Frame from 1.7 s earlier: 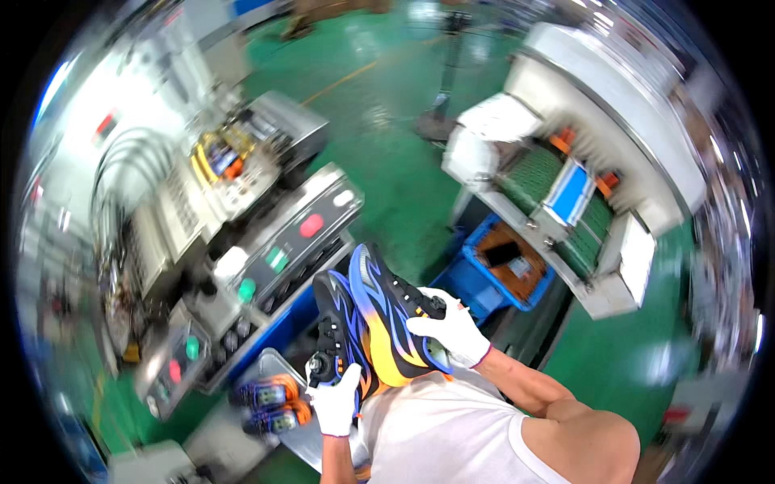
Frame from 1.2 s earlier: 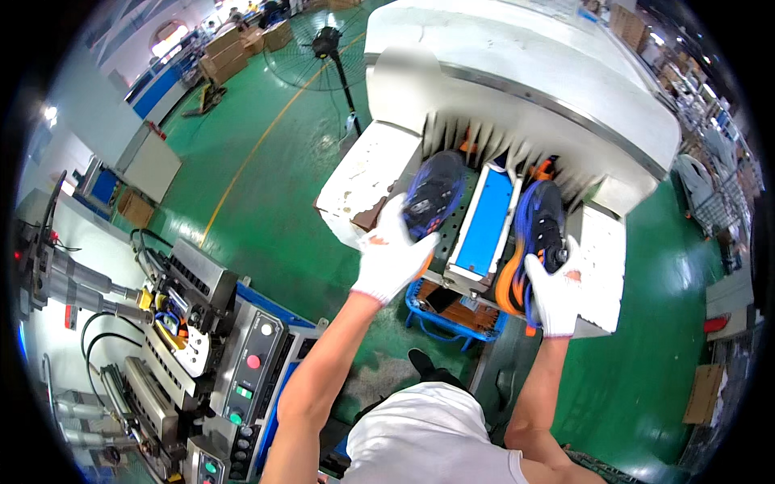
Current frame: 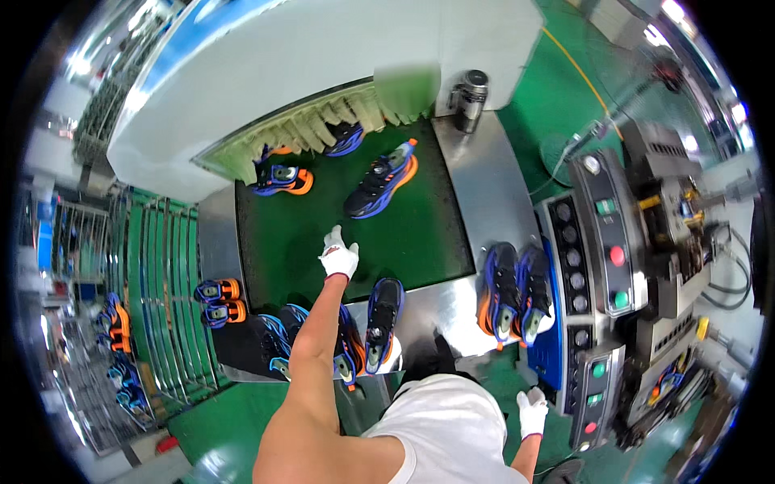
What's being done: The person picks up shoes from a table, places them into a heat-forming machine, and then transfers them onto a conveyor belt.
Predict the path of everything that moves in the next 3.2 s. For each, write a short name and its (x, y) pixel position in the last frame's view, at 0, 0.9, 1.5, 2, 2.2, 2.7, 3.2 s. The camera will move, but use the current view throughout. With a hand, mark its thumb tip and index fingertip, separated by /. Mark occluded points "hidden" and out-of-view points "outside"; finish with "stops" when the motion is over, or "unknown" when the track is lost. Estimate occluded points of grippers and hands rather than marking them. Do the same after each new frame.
black, blue and orange sneaker: (281, 179) (316, 222) (598, 366) (599, 452) (576, 463) (646, 438) (661, 367)
black, blue and orange sneaker: (665, 382) (665, 382) (665, 382) (669, 376) (659, 355) (668, 384) (454, 342)
left hand: (354, 243)/(334, 224) (272, 196)/(293, 209) (607, 368)/(606, 365) (667, 383)/(674, 356) (654, 367)/(660, 350) (665, 387)/(668, 375) (452, 362)/(435, 339)
right hand: (521, 396)/(535, 390) (529, 364)/(541, 352) (572, 366)/(590, 342) (573, 465)/(581, 454) (550, 477)/(555, 470) (627, 448)/(629, 445) (660, 356)/(656, 359)

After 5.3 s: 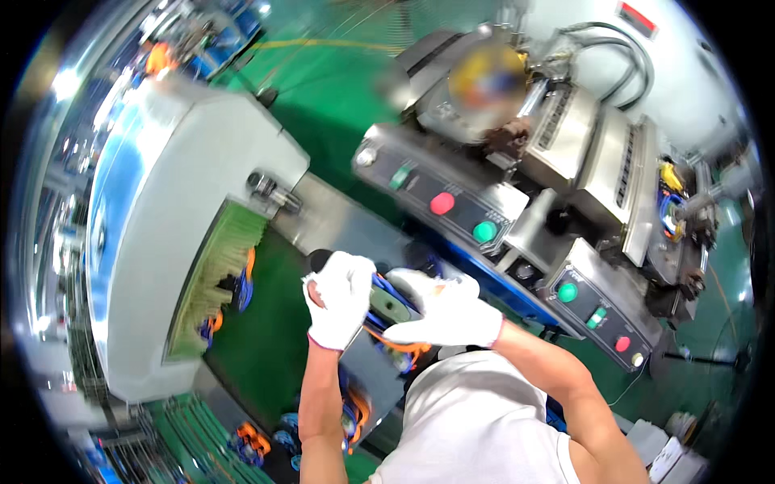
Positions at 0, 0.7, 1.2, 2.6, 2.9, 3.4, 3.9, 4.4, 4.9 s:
black, blue and orange sneaker: (385, 309) (575, 259) (578, 248) (483, 89) stops
black, blue and orange sneaker: hidden (379, 330) (379, 330) (379, 330) (379, 330) (382, 334) (527, 406) outside outside
black, blue and orange sneaker: hidden (500, 95) (489, 78) (352, 351) (355, 350) (306, 361) (493, 388) (625, 482) outside
left hand: (365, 267)/(370, 272) (488, 111)/(469, 87) (477, 82)/(450, 68) (377, 363)/(357, 366) (361, 362)/(354, 362) (315, 372)/(315, 369) (466, 401)/(459, 389) outside/(630, 467) outside/(630, 481)
right hand: (398, 327)/(405, 273) (597, 297)/(583, 258) (589, 292)/(586, 264) (467, 156)/(479, 122) (453, 264)/(456, 219) (394, 339)/(406, 316) (523, 426)/(539, 414) outside outside

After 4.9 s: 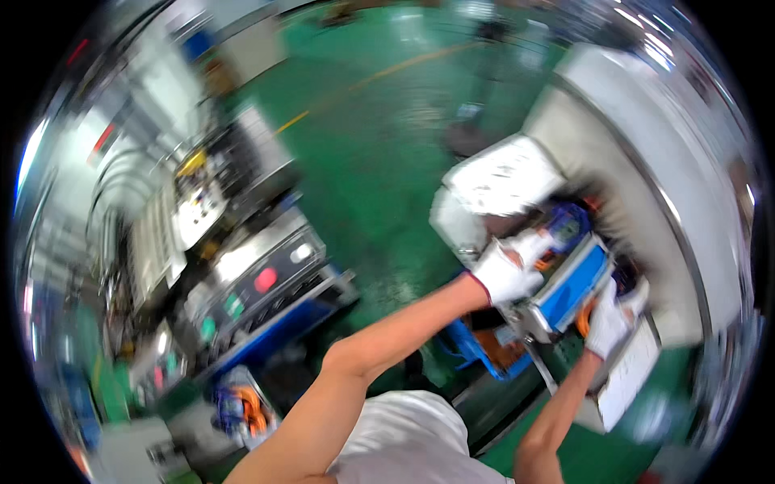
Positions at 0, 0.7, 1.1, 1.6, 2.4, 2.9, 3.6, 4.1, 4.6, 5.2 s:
black, blue and orange sneaker: (184, 179) (184, 179) (184, 179) (184, 179) (184, 179) (230, 184) (182, 309) (254, 459) (253, 433) (255, 436)
black, blue and orange sneaker: (612, 296) hidden hidden hidden (638, 288) (638, 288) (638, 288) hidden hidden hidden
black, blue and orange sneaker: (561, 232) hidden hidden hidden (594, 218) (594, 218) (594, 218) hidden hidden hidden
black, blue and orange sneaker: outside outside outside outside (196, 393) (312, 275) (210, 182) (256, 169) hidden hidden
left hand: (536, 275)/(543, 240) outside outside outside (171, 341)/(162, 331) (245, 181)/(228, 188) (193, 335)/(176, 320) (259, 455)/(253, 470) (266, 422)/(262, 427) (221, 483)/outside
right hand: (609, 282)/(639, 276) (345, 350)/(340, 323) (355, 324)/(355, 307) (299, 372)/(289, 356) (223, 380)/(231, 359) (341, 319)/(346, 305) (233, 179)/(239, 169) (252, 163)/(258, 158) (255, 297)/(238, 281) (283, 331)/(267, 309)

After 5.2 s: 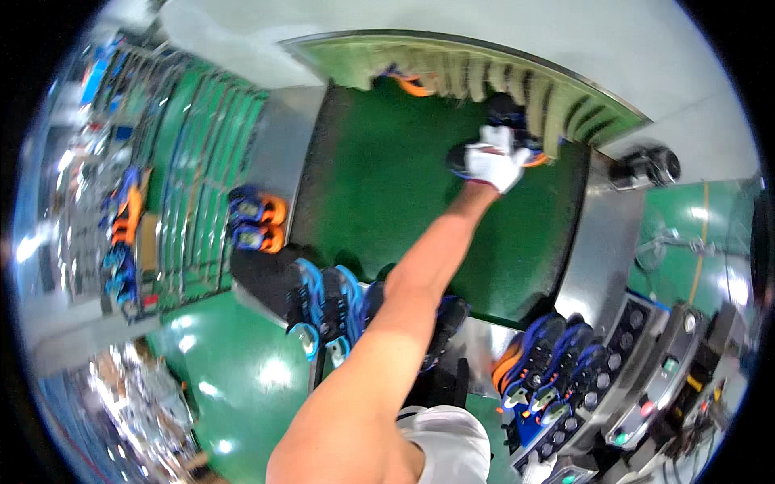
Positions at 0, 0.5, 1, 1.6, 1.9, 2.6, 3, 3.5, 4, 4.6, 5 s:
black, blue and orange sneaker: (696, 429) (696, 429) (696, 429) (696, 429) (694, 391) (671, 403) (503, 353) (493, 337) (497, 339) (506, 358) (511, 370)
black, blue and orange sneaker: (496, 151) (513, 172) (588, 416) outside outside (701, 413) (685, 381) (688, 380) (684, 381) (701, 422) (701, 422)
left hand: (528, 159)/(504, 130) (509, 164)/(503, 150) (590, 421)/(599, 421) (683, 400)/(700, 389) (684, 376)/(703, 362) (640, 369)/(659, 343) (479, 347)/(469, 324) (461, 345)/(459, 332) (463, 347)/(458, 332) (477, 365)/(483, 344) (505, 341)/(503, 337)
right hand: (533, 453)/(553, 451) (505, 451)/(528, 450) (551, 431)/(577, 408) outside outside (696, 408)/(697, 405) (694, 364)/(693, 367) (699, 363)/(694, 365) (697, 357)/(692, 363) (689, 389)/(701, 390) (583, 409)/(613, 409)

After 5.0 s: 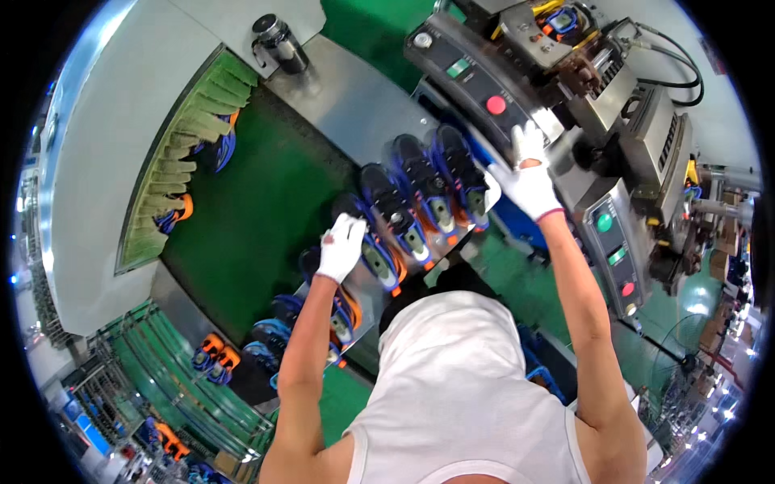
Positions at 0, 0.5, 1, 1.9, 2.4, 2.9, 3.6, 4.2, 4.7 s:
black, blue and orange sneaker: (395, 213) (395, 213) (382, 206) (565, 344) outside (557, 478) hidden hidden hidden
black, blue and orange sneaker: (369, 242) (363, 249) (353, 232) (538, 297) (596, 434) (594, 442) hidden hidden hidden
black, blue and orange sneaker: (173, 213) (173, 213) (173, 213) (173, 213) (173, 213) (173, 213) (173, 213) (183, 221) (236, 250)
left hand: (361, 232)/(361, 231) (338, 206)/(345, 221) (384, 253)/(351, 245) (500, 316)/(495, 311) (585, 434)/(597, 426) (584, 443)/(601, 435) (262, 234)/(240, 231) (166, 219)/(164, 223) (193, 240)/(218, 240)
right hand: (494, 172)/(513, 134) (455, 277)/(466, 239) (385, 242)/(401, 205) (550, 364)/(555, 353) (535, 478)/(531, 483) (567, 482)/outside (509, 289)/(526, 270) (537, 299)/(547, 286) (453, 266)/(459, 239)

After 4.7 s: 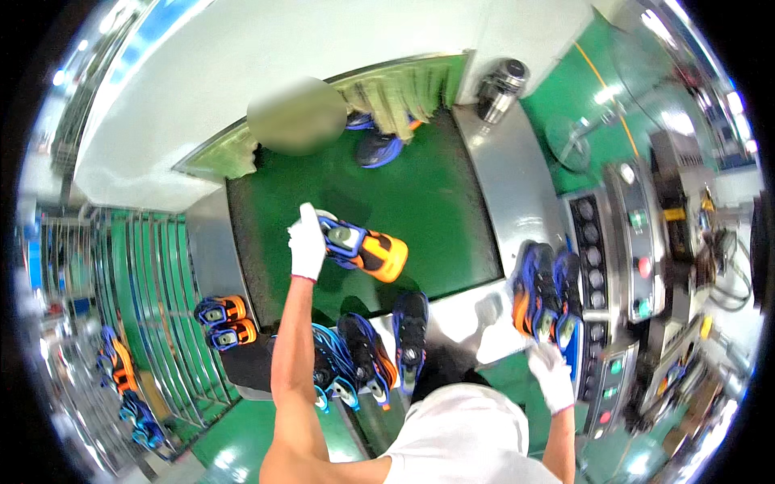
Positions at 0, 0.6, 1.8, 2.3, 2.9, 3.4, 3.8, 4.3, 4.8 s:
black, blue and orange sneaker: (686, 378) (686, 378) (662, 375) (472, 332) (469, 317) (481, 286) (513, 163) stops
black, blue and orange sneaker: (357, 248) (661, 434) (682, 395) (664, 365) (669, 362) (680, 376) hidden hidden hidden
black, blue and orange sneaker: (381, 146) (381, 146) (381, 146) (381, 146) (381, 146) (381, 146) (381, 146) (381, 151) (471, 240)
left hand: (309, 203)/(332, 220) (659, 405)/(667, 398) (653, 373)/(656, 359) (465, 342)/(442, 319) (474, 332)/(447, 316) (484, 302)/(456, 279) (512, 181)/(501, 156) (394, 149)/(370, 127) (462, 264)/(449, 235)
right hand: (532, 366)/(543, 345) (617, 403)/(619, 385) (671, 395)/(673, 392) (669, 361)/(671, 362) (672, 348)/(669, 355) (598, 358)/(629, 344) (567, 400)/(596, 392) (521, 454)/(540, 453) (554, 364)/(584, 328)

